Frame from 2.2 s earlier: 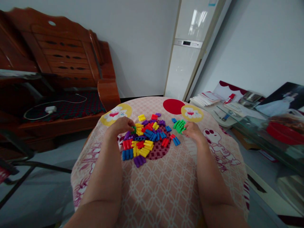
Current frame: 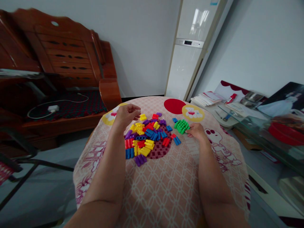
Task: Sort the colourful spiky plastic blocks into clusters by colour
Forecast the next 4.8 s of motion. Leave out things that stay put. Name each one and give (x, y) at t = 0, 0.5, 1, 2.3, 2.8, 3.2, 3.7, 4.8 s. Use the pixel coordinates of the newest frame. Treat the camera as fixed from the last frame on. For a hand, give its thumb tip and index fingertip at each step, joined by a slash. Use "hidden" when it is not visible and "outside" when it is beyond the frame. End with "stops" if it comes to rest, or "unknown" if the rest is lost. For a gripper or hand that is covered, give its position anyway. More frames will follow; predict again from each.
left hand: (141, 111)/(139, 111) (147, 132)/(151, 126) (143, 120)/(144, 117) (145, 130)/(148, 125) (142, 130)/(146, 127) (142, 130)/(147, 127) (141, 129)/(145, 126) (154, 135)/(157, 135)
right hand: (185, 132)/(186, 130) (186, 129)/(185, 126) (160, 130)/(156, 123) (203, 124)/(204, 128) (201, 129)/(199, 129) (198, 126)/(197, 125) (197, 133)/(199, 132) (202, 125)/(205, 122)

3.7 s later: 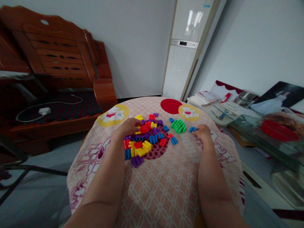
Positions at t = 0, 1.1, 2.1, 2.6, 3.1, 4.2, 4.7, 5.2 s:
blue plastic block: (153, 139) (155, 139) (165, 123) (195, 124) (194, 127) hidden hidden hidden
blue plastic block: hidden hidden hidden hidden hidden hidden (161, 124) (202, 125)
left hand: (137, 130)/(142, 127) (150, 136)/(154, 135) (164, 125)/(163, 123) (158, 121)/(158, 120) (138, 116)/(139, 114) (138, 134)/(142, 132) (161, 123)/(160, 121) (160, 120)/(160, 120)
right hand: (194, 132)/(195, 131) (198, 125)/(201, 122) (168, 126)/(170, 129) (197, 124)/(197, 126) (196, 129)/(197, 130) (189, 120)/(188, 122) (161, 124)/(162, 125) (204, 122)/(203, 121)

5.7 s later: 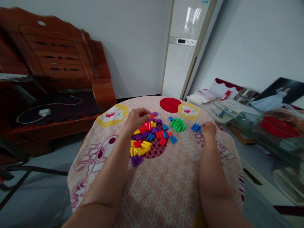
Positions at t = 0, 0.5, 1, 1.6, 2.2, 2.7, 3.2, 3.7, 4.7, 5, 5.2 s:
blue plastic block: (171, 118) (171, 118) hidden hidden (165, 125) (204, 127) (201, 129) hidden hidden hidden hidden
blue plastic block: (173, 139) (173, 139) (173, 139) (173, 139) (173, 139) (173, 139) (173, 139) (173, 139) (178, 134) (193, 128) (193, 129)
left hand: (152, 116)/(151, 116) (148, 120)/(150, 118) (169, 119)/(176, 116) (160, 133)/(164, 131) (163, 130)/(165, 124) (161, 126)/(164, 123) (154, 122)/(158, 120) (153, 121)/(155, 119) (144, 116)/(145, 114) stops
right hand: (203, 127)/(201, 127) (198, 118)/(196, 118) (198, 116)/(195, 116) (193, 115)/(191, 115) (164, 128)/(164, 130) (205, 126)/(205, 127) (201, 129)/(201, 129) (199, 126)/(201, 127) (179, 137)/(181, 136) (194, 130)/(195, 131) (194, 131)/(195, 132)

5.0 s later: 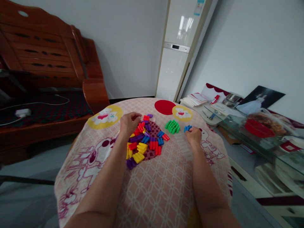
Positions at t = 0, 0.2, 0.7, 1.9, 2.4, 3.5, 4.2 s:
blue plastic block: (161, 141) (161, 141) (161, 141) (167, 135) (193, 133) hidden hidden
blue plastic block: (146, 139) (146, 139) (146, 139) (146, 139) (146, 139) (146, 140) (162, 133)
left hand: (139, 118)/(141, 116) (139, 118)/(141, 116) (140, 118)/(142, 117) (138, 117)/(140, 116) (139, 118)/(140, 117) (143, 138)/(143, 139) (161, 130)/(160, 130)
right hand: (188, 131)/(188, 132) (188, 133)/(188, 133) (188, 133)/(189, 134) (166, 138)/(169, 138) (192, 135)/(193, 136) (185, 132)/(186, 134) (165, 135)/(164, 136)

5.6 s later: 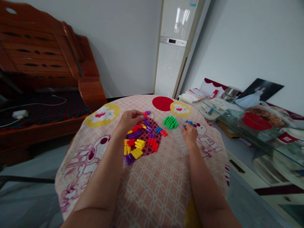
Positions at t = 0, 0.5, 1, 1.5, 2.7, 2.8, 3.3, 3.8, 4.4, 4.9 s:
blue plastic block: (158, 130) (158, 133) (160, 133) (196, 126) (194, 126) hidden hidden hidden hidden hidden
blue plastic block: (117, 153) (117, 153) (117, 153) (117, 153) (117, 153) (117, 153) (111, 157) (117, 151) (194, 119) (193, 126)
left hand: (145, 117)/(144, 116) (148, 119)/(147, 118) (149, 120)/(148, 119) (148, 119)/(147, 119) (133, 114)/(133, 113) (127, 112)/(126, 111) (115, 107)/(116, 108) (117, 107)/(117, 107) (119, 107)/(120, 108) (125, 110)/(125, 111)
right hand: (182, 127)/(182, 125) (159, 135)/(156, 131) (159, 135)/(158, 132) (197, 128)/(198, 126) (196, 129)/(196, 122) (193, 126)/(192, 121) (118, 160)/(116, 158) (121, 153)/(119, 151) (197, 121)/(196, 120) (196, 124)/(195, 125)

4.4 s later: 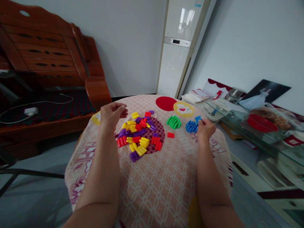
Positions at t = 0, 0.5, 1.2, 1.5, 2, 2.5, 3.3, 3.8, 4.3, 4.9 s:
blue plastic block: (198, 119) (196, 127) hidden hidden hidden hidden hidden hidden hidden hidden
red plastic block: hidden hidden hidden hidden hidden (150, 123) (205, 131) (205, 134) (205, 137) (205, 137)
red plastic block: (148, 114) (148, 114) (148, 114) (148, 114) (148, 114) (148, 114) (148, 114) (148, 114) (168, 124) (193, 135)
left hand: (125, 106)/(125, 107) (131, 109)/(130, 110) (137, 111)/(137, 112) (141, 114)/(142, 114) (136, 123)/(138, 120) (148, 124)/(146, 122) (170, 133)/(172, 131) (142, 118)/(142, 115) unknown
right hand: (201, 121)/(199, 121) (199, 125)/(198, 126) (187, 121)/(185, 123) (173, 136)/(171, 134) (170, 140)/(167, 134) (172, 136)/(169, 134) (202, 132)/(202, 132) unknown

